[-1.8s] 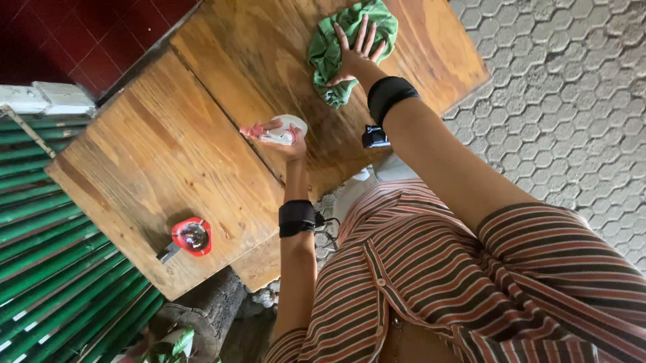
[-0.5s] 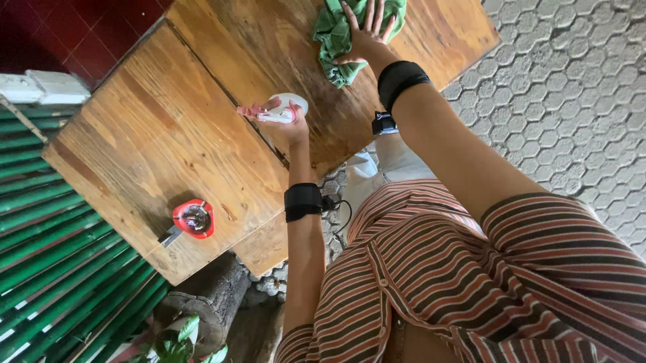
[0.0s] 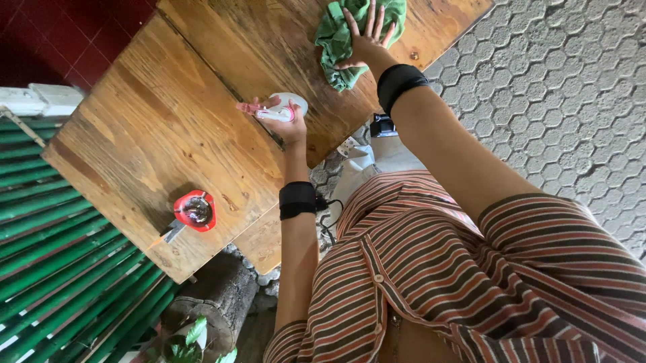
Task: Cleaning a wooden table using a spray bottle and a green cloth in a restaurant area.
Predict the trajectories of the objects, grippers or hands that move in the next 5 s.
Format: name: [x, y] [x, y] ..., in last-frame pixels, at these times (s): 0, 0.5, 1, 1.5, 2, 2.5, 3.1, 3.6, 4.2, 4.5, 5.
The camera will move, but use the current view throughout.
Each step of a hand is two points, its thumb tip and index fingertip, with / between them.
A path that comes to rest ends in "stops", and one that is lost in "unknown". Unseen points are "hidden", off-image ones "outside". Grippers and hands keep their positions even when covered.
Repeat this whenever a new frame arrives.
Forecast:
green cloth: [355, 36] [358, 33] [358, 21] [358, 14] [358, 21] [357, 27] [357, 33] [353, 19] [352, 6] [351, 3] [348, 8]
white spray bottle with pink nozzle: [280, 109] [283, 105] [286, 101] [286, 98] [282, 87] [279, 91] [279, 98] [274, 91] stops
left hand: [291, 102]/[243, 107] [294, 99]/[250, 101] [295, 91]/[254, 104] [294, 90]/[254, 107] [289, 76]/[245, 92] [288, 84]/[243, 90] [288, 88]/[246, 98] [282, 82]/[241, 93] [282, 72]/[243, 90] [279, 72]/[243, 91] [280, 77]/[234, 88]
right hand: [335, 71]/[345, 6] [335, 69]/[347, 0] [336, 57]/outside [335, 52]/outside [342, 56]/outside [341, 61]/outside [337, 73]/[344, 4] [330, 57]/outside [330, 44]/outside [329, 44]/outside [331, 43]/outside

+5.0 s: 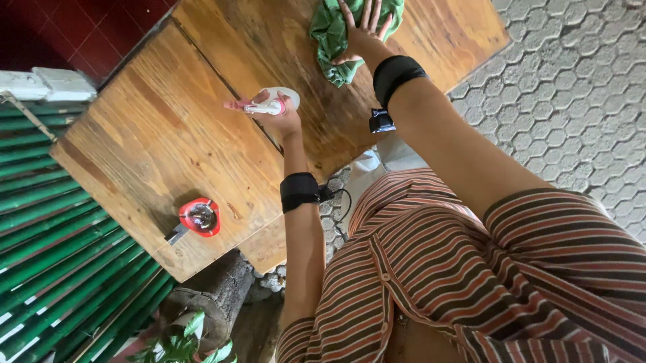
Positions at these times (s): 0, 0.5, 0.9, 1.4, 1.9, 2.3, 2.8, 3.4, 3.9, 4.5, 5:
green cloth: [351, 30] [355, 39] [354, 42] [359, 40] [365, 20] [373, 13] [381, 31] [389, 82] [437, 53] [448, 57] [445, 102]
white spray bottle with pink nozzle: [272, 103] [270, 104] [270, 104] [275, 106] [280, 105] [283, 94] [315, 126] [335, 132] [404, 66] outside outside
left hand: [279, 94]/[233, 102] [281, 97]/[237, 105] [281, 96]/[235, 102] [285, 97]/[243, 110] [289, 96]/[253, 116] [292, 84]/[251, 100] [329, 115]/[284, 125] [350, 124]/[318, 121] [424, 77]/[393, 57] [516, 19]/outside [459, 72]/[426, 76]
right hand: [333, 63]/outside [334, 72]/[346, 8] [334, 75]/[346, 11] [335, 79]/[348, 7] [337, 64]/outside [343, 58]/outside [366, 77]/[358, 17] [374, 125]/[369, 71] [425, 103]/[392, 45] outside outside

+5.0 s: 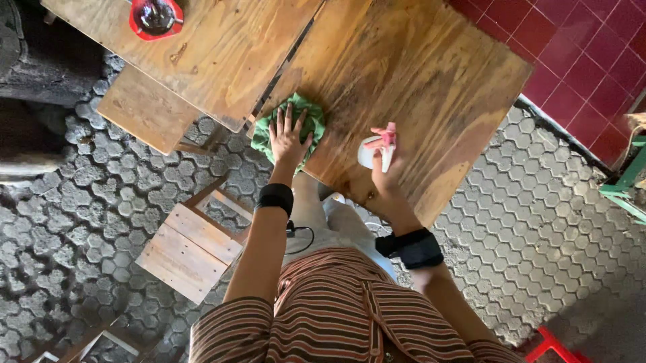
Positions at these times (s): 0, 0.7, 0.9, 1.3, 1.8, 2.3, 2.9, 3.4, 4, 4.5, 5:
green cloth: [289, 129] [328, 94] [346, 75] [350, 64] [355, 50] [326, 92] [300, 102] [296, 103] [319, 53] [326, 35] [304, 54]
white spray bottle with pink nozzle: [378, 149] [384, 132] [385, 128] [390, 114] [394, 120] [397, 142] [378, 136] [364, 131] [366, 108] [366, 100] [366, 94]
left hand: [313, 133]/[305, 106] [352, 101]/[352, 69] [369, 85]/[373, 53] unknown
right hand: [381, 146]/[379, 136] [378, 133]/[392, 116] [379, 131]/[388, 116] [388, 118]/[399, 101] [392, 121]/[411, 105] [401, 137]/[414, 124] [377, 128]/[390, 118] [366, 129]/[378, 112] [389, 104]/[384, 96] [376, 90]/[386, 85] [370, 84]/[383, 74]

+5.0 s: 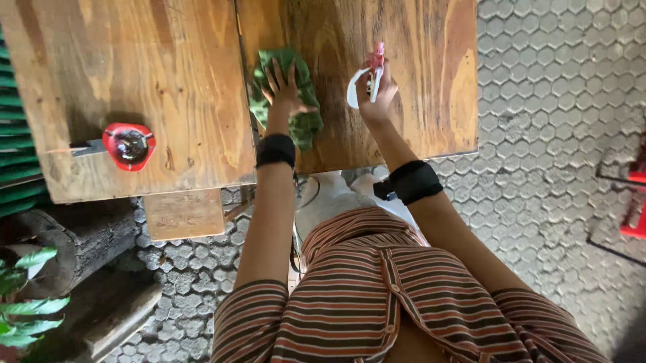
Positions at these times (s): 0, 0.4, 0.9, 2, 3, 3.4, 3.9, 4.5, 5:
green cloth: [285, 97] [286, 123] [284, 128] [292, 95] [304, 55] [301, 80] [295, 96] [300, 100] [308, 79]
white spray bottle with pink nozzle: [367, 83] [365, 97] [360, 102] [370, 83] [393, 53] [385, 58] [383, 61] [381, 63] [385, 48]
left hand: [317, 110]/[290, 58] [317, 132]/[284, 91] [315, 135]/[278, 103] [324, 103]/[291, 55] [339, 68]/[310, 13] [335, 95]/[309, 42] [332, 112]/[300, 71] [336, 96]/[287, 72] [342, 70]/[293, 49]
right hand: [364, 73]/[369, 56] [363, 89]/[363, 73] [358, 100]/[373, 63] [371, 76]/[370, 60] [389, 53]/[400, 20] [379, 53]/[384, 34] [378, 58]/[382, 42] [376, 58]/[380, 42] [381, 46]/[388, 22]

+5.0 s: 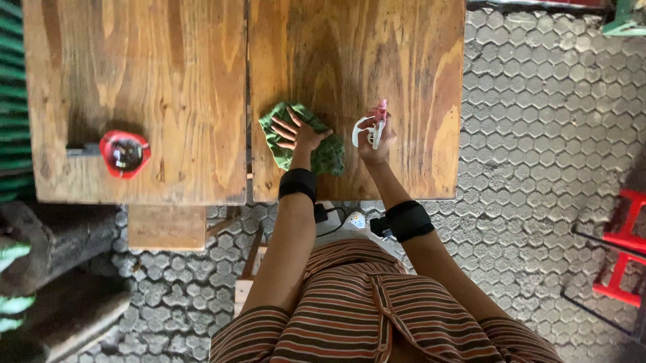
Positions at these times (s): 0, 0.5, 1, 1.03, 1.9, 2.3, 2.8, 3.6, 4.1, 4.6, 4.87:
green cloth: [301, 138] [300, 90] [300, 86] [300, 87] [302, 136] [305, 141] [303, 140] [308, 116] [303, 111] [299, 154] [293, 158]
white spray bottle with pink nozzle: [370, 128] [372, 115] [373, 104] [374, 104] [396, 125] [390, 133] [373, 124] [385, 158] [391, 151] [379, 175] [384, 183]
left hand: [333, 132]/[288, 110] [335, 87]/[289, 58] [332, 91]/[296, 51] [331, 93]/[297, 52] [330, 135]/[296, 110] [332, 134]/[297, 118] [334, 130]/[290, 114] [343, 113]/[301, 82] [337, 115]/[299, 77] [332, 163]/[297, 124] [324, 166]/[288, 134]
right hand: [367, 126]/[374, 107] [370, 116]/[376, 96] [370, 104]/[379, 84] [371, 103]/[379, 83] [390, 119]/[397, 99] [399, 119]/[394, 110] [374, 122]/[373, 108] [374, 128]/[374, 133] [388, 129]/[390, 126] [367, 158]/[372, 151] [374, 169]/[378, 166]

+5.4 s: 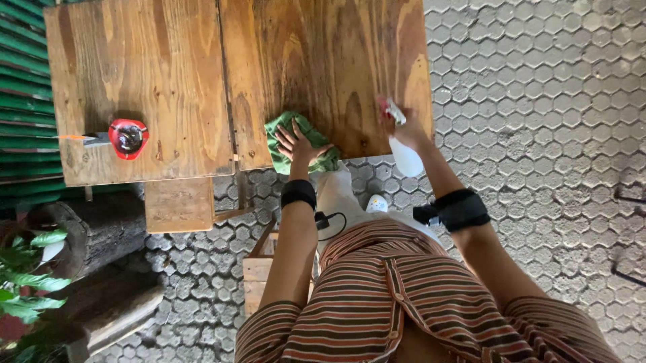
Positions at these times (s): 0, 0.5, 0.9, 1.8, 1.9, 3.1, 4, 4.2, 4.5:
green cloth: [300, 144] [303, 118] [302, 74] [294, 66] [293, 66] [326, 125] [337, 105] [338, 90] [336, 57]
white spray bottle with pink nozzle: [401, 141] [399, 113] [408, 103] [411, 85] [413, 85] [392, 92] [403, 87] stops
left hand: [332, 146]/[290, 119] [337, 122]/[294, 88] [337, 80]/[299, 44] unknown
right hand: [384, 121]/[378, 109] [396, 100]/[395, 85] [404, 94]/[404, 79] [408, 81]/[413, 56] [410, 81]/[415, 56] [382, 89]/[389, 75] [397, 81]/[403, 69] [397, 80]/[408, 65] [402, 87]/[416, 73]

